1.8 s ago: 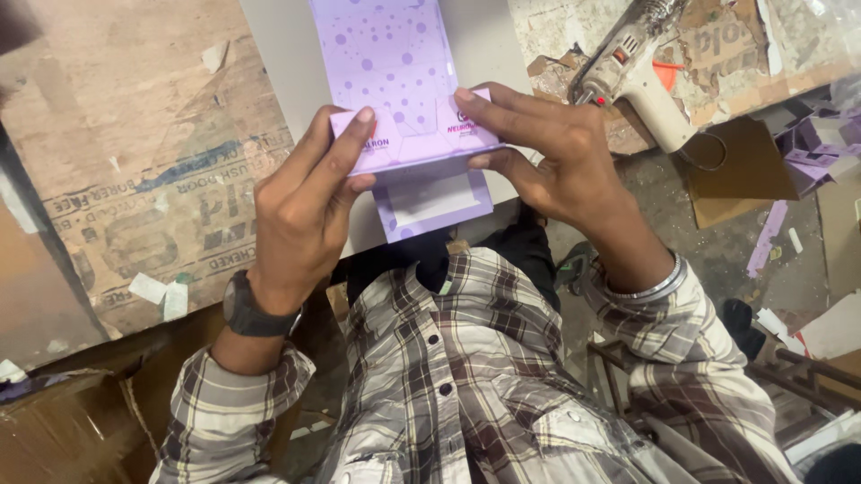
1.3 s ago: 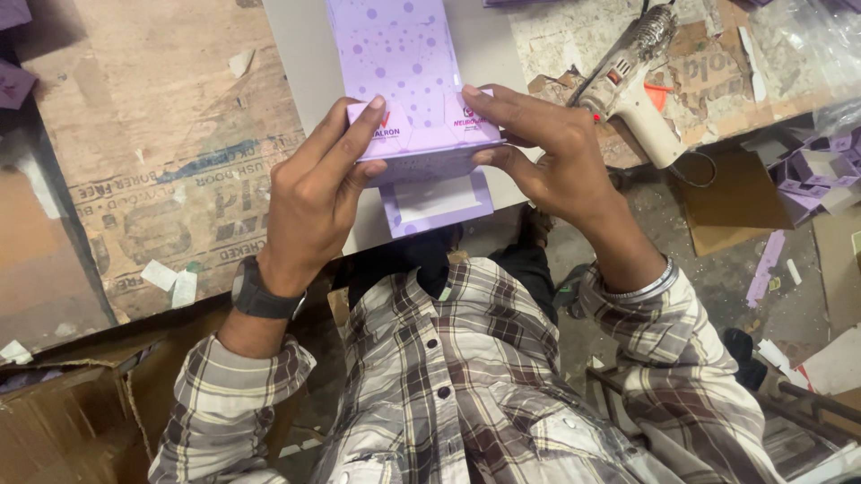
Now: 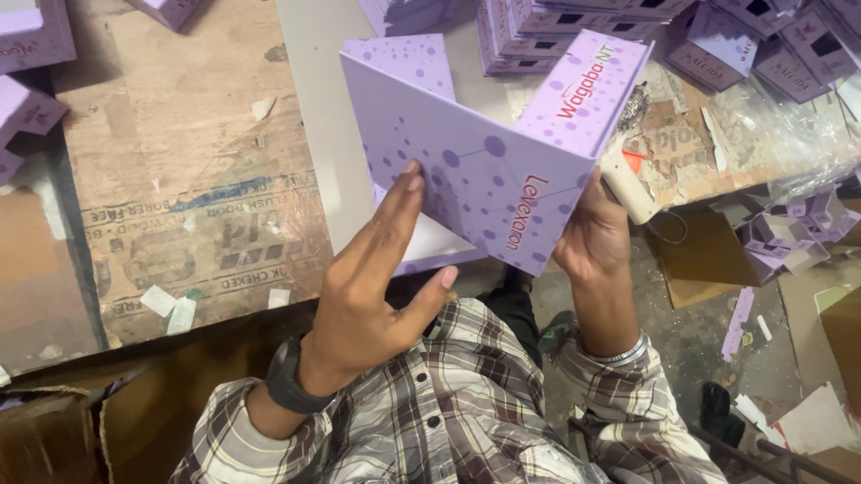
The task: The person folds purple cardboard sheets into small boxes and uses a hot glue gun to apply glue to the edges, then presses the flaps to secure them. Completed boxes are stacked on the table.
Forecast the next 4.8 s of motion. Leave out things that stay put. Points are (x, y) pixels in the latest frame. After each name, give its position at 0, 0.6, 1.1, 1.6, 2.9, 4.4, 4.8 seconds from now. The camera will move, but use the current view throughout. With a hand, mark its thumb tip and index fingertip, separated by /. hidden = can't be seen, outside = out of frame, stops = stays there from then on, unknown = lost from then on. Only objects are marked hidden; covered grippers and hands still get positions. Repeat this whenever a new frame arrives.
purple box with hinged lid: (498, 148) (519, 181) (457, 178) (438, 190) (452, 192) (453, 267) (449, 273)
left hand: (445, 267)/(413, 182) (490, 321)/(446, 192) (456, 304)/(415, 190) (422, 264)/(401, 203) (411, 232)/(429, 210) (422, 359)/(428, 344) (417, 347)/(417, 328)
right hand: (588, 182)/(572, 154) (560, 203)/(532, 191) (552, 209)/(531, 180) (533, 216)/(526, 168) (510, 238)/(505, 196) (509, 204)/(528, 141) (488, 198)/(486, 198)

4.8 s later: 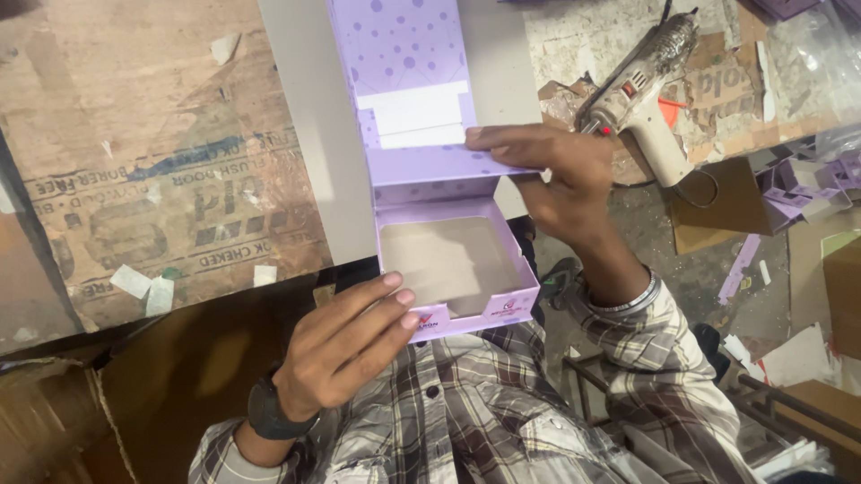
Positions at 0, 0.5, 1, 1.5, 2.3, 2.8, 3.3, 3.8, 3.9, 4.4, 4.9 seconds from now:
purple box with hinged lid: (451, 249) (446, 246) (438, 152) (440, 156) (419, 97) (418, 90) (457, 174) (439, 287) (428, 298) (132, 278) (129, 274)
flat purple cover sheet: (410, 81) (410, 81) (410, 81) (410, 81) (410, 81) (410, 81) (410, 81) (410, 81) (410, 81) (427, 103) (627, 61)
left hand: (412, 329)/(413, 314) (416, 323)/(419, 307) (403, 203)/(395, 144) (417, 216)/(398, 150) (384, 65)/(358, 26) (378, 57)/(358, 25) (402, 238)/(430, 212) (421, 330)/(370, 231) (403, 325)/(355, 249) (162, 330)/(85, 317) (162, 324)/(83, 306)
right hand: (499, 158)/(498, 159) (520, 187)/(524, 153) (506, 176)/(499, 161) (504, 189)/(507, 173) (437, 85)/(456, 11) (449, 96)/(480, 5) (524, 252)/(555, 129) (494, 316)/(496, 252) (484, 305)/(488, 231) (496, 222)/(471, 209) (718, 132)/(697, 115)

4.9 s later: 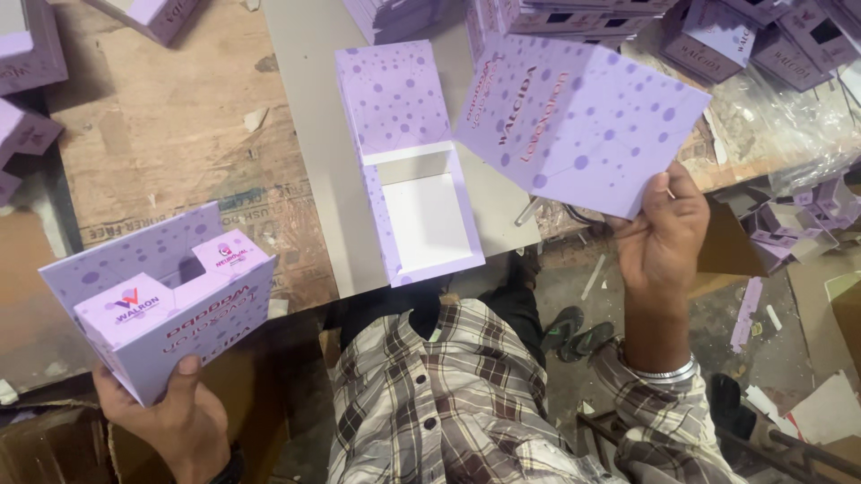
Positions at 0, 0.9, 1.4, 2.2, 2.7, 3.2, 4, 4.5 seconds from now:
purple box with hinged lid: (172, 307) (211, 301) (429, 348) (435, 156) (415, 168) (416, 157) (437, 289) (451, 199)
flat purple cover sheet: (579, 124) (422, 171) (416, 138) stops
left hand: (194, 350)/(131, 334) (219, 348)/(154, 319) (408, 359)/(394, 303) (402, 140)/(382, 66) (404, 134)/(398, 78) (396, 129)/(390, 69) (435, 326)/(395, 242) (425, 245)/(405, 190)
right hand: (663, 174)/(645, 163) (465, 290)/(450, 265) (468, 366)/(446, 299) (491, 173)/(503, 101) (410, 168)/(415, 94) (426, 192)/(445, 101) (489, 333)/(472, 239) (484, 231)/(484, 155)

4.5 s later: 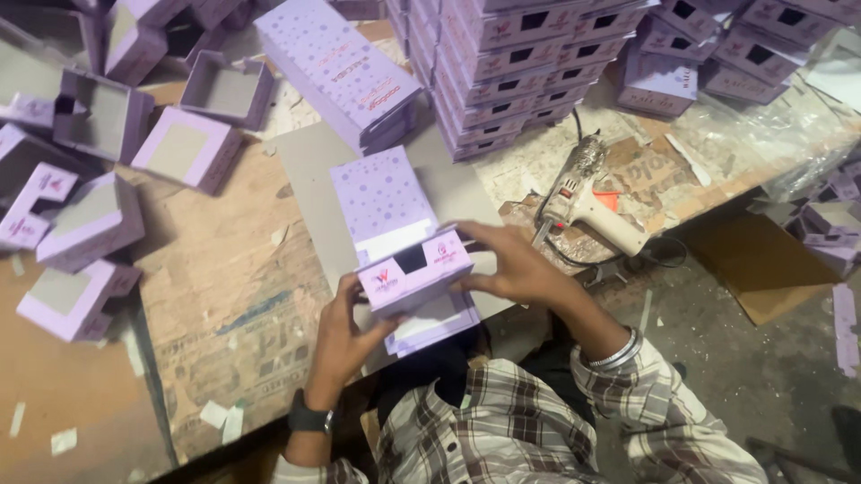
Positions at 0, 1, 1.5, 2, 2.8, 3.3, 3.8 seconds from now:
purple box with hinged lid: (414, 273) (435, 344) (405, 378) (428, 342) (409, 354) (394, 367) (373, 410)
left hand: (402, 318)/(377, 273) (389, 370)/(376, 328) (392, 449)/(288, 350) (408, 433)/(341, 334) (351, 398)/(331, 340) (338, 393)/(340, 348) (278, 434)/(305, 364)
right hand: (447, 294)/(430, 231) (467, 357)/(454, 282) (455, 384)/(467, 350) (472, 372)/(463, 312) (460, 358)/(444, 321) (436, 371)/(428, 299) (429, 416)/(404, 360)

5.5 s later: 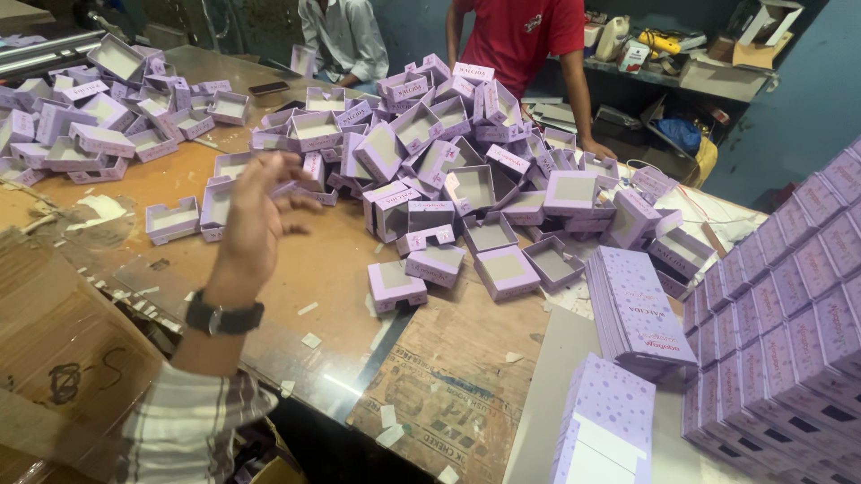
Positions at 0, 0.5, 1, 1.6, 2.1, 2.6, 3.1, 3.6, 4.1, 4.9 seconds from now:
purple notched box tray: (397, 285) (397, 285) (397, 285) (397, 285) (403, 266) (514, 291) outside outside outside outside
left hand: (273, 164)/(295, 165) (467, 387)/(473, 383) outside/(549, 446) (479, 363)/(470, 334) (399, 267)/(389, 269) (486, 320)/(492, 266) outside/(579, 430) outside/(579, 459) outside outside/(580, 454)

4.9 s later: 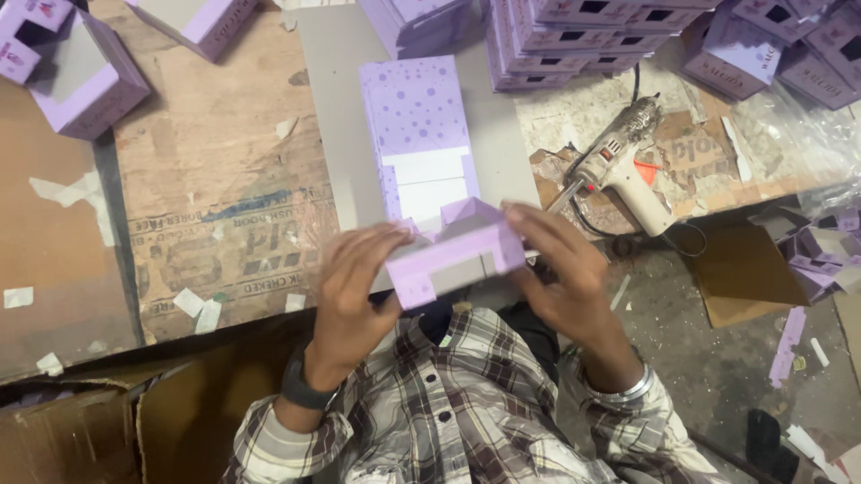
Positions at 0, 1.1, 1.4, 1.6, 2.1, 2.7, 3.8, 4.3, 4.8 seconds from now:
purple notched box tray: (455, 254) (463, 204) (467, 192) (458, 186) (446, 181) (464, 170) (466, 197) (456, 148) (436, 143)
hot glue gun: (622, 161) (698, 169) (730, 201) (638, 277) (574, 282) (594, 306) (628, 175) stops
left hand: (422, 283)/(400, 232) (439, 248)/(408, 192) (441, 241)/(416, 199) (439, 244)/(415, 204) (434, 248)/(416, 205) (435, 249)/(418, 207) (443, 256)/(417, 182) (419, 198)/(377, 122) (412, 192)/(390, 155)
right hand: (512, 258)/(528, 209) (689, 175)/(674, 168) (703, 237)/(690, 186) (626, 313)/(587, 266) (555, 326)/(535, 302) (632, 323)/(576, 318) (540, 234)/(545, 162) (476, 175)/(484, 121) (464, 179)/(470, 129)

